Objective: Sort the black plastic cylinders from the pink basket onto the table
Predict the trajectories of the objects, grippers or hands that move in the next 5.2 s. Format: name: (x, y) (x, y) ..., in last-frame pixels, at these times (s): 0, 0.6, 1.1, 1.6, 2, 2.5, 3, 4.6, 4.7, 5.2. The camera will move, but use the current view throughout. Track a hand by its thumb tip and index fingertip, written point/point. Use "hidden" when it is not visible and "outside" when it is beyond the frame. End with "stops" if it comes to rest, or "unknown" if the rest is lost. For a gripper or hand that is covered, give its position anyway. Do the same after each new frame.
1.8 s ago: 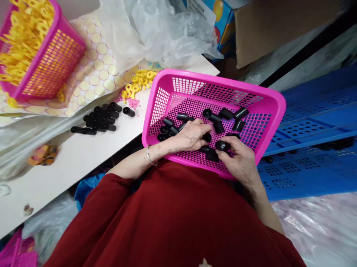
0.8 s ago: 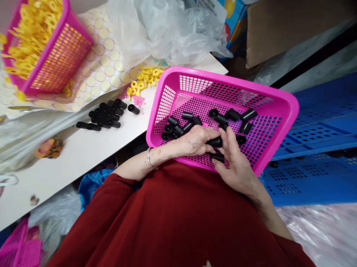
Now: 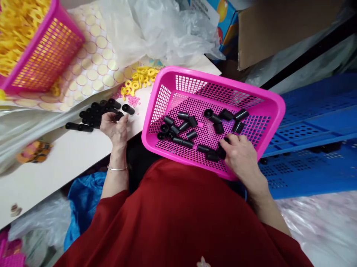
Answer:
black plastic cylinder: (115, 116) (109, 111) hidden hidden hidden hidden hidden hidden hidden hidden
black plastic cylinder: (223, 151) (222, 136) (231, 132) (225, 133) (216, 135) (144, 123) hidden hidden hidden hidden
black plastic cylinder: hidden hidden (210, 112) (210, 130) (211, 136) (142, 125) hidden hidden hidden hidden
black plastic cylinder: hidden hidden hidden hidden hidden hidden (220, 125) (247, 139) (247, 138) (241, 141)
left hand: (126, 112)/(119, 118) (183, 114)/(189, 107) (211, 121)/(214, 115) (216, 141)/(207, 132) (217, 146)/(210, 138) (158, 125)/(148, 116) unknown
right hand: (227, 147)/(217, 143) (216, 137)/(219, 132) (223, 136)/(231, 128) (219, 136)/(219, 125) (209, 143)/(214, 119) (218, 127)/(219, 124) (216, 129)/(220, 127) (237, 143)/(248, 134) (237, 143)/(248, 134) (233, 143)/(240, 133)

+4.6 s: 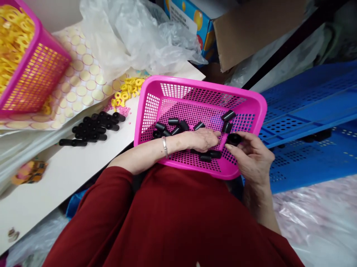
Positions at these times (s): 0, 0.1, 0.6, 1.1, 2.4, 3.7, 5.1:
black plastic cylinder: (234, 139) (234, 138) (228, 142) (224, 143) (182, 130) hidden hidden
black plastic cylinder: hidden hidden (211, 133) (209, 136) (176, 133) (188, 141) (91, 150)
black plastic cylinder: hidden hidden hidden hidden hidden (204, 142) (94, 149)
left hand: (209, 145)/(213, 145) (206, 147)/(212, 147) (218, 127)/(214, 129) (221, 128)/(213, 132) (184, 124)/(180, 126) (199, 131)/(197, 137) (107, 143)/(111, 158)
right hand: (225, 144)/(234, 134) (225, 144)/(234, 134) (220, 144)/(225, 134) (218, 145)/(222, 136) (202, 153)/(202, 149) (203, 145)/(215, 135) (228, 129)/(227, 131)

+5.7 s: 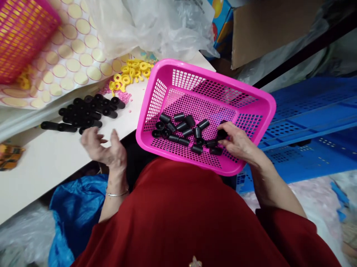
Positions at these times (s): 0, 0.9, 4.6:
shallow pink plastic basket: (204, 116) (210, 120) hidden
left hand: (116, 130)/(104, 130) (150, 122)/(149, 116) unknown
right hand: (221, 140)/(214, 132) (205, 150)/(198, 143) unknown

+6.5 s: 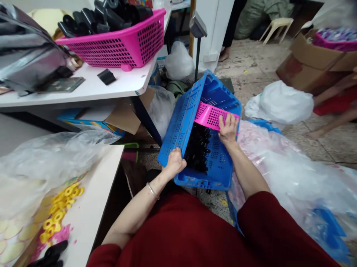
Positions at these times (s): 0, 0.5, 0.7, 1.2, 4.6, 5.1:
shallow pink plastic basket: (216, 118) (209, 144) (214, 132) (210, 128) hidden hidden
blue plastic crate: (200, 133) (204, 136) (205, 133) (202, 135) (194, 151) (169, 183)
left hand: (181, 161)/(181, 154) (177, 169)/(177, 157) (177, 169)/(178, 158) (179, 156)/(181, 151) (190, 166)/(190, 161) unknown
right hand: (219, 130)/(219, 116) (220, 158)/(218, 144) (228, 148)/(231, 134) (216, 144)/(215, 130) unknown

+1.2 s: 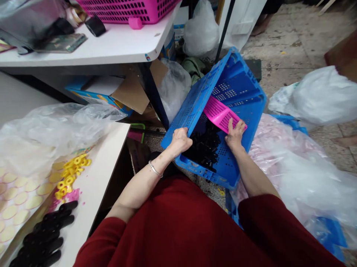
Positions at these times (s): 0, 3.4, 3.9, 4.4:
shallow pink plastic basket: (223, 116) hidden hidden (135, 160)
blue plastic crate: (215, 122) (207, 138) (181, 162) (139, 200)
left hand: (185, 142)/(189, 137) (197, 154)/(197, 149) unknown

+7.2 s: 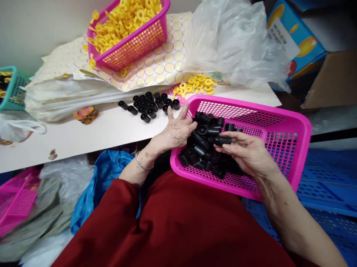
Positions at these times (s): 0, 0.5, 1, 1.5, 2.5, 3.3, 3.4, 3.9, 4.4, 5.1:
black plastic cylinder: (223, 140) (222, 139) (226, 138) (219, 143) hidden (140, 117) stops
black plastic cylinder: hidden (195, 130) (206, 134) (212, 141) hidden (139, 116) stops
black plastic cylinder: hidden hidden hidden hidden hidden (226, 145) (232, 144) (243, 146) (231, 152) (219, 155)
left hand: (187, 131)/(195, 129) (193, 133)/(195, 129) (210, 143)/(208, 134) (215, 152)/(218, 141) unknown
right hand: (221, 145)/(222, 134) (217, 145)/(220, 133) (221, 145)/(223, 132) (214, 151)/(214, 133) (207, 143)/(204, 143) (228, 146)/(232, 146) (233, 147)/(239, 147) (244, 150)/(251, 148) (231, 156)/(231, 146) (211, 159)/(221, 143)

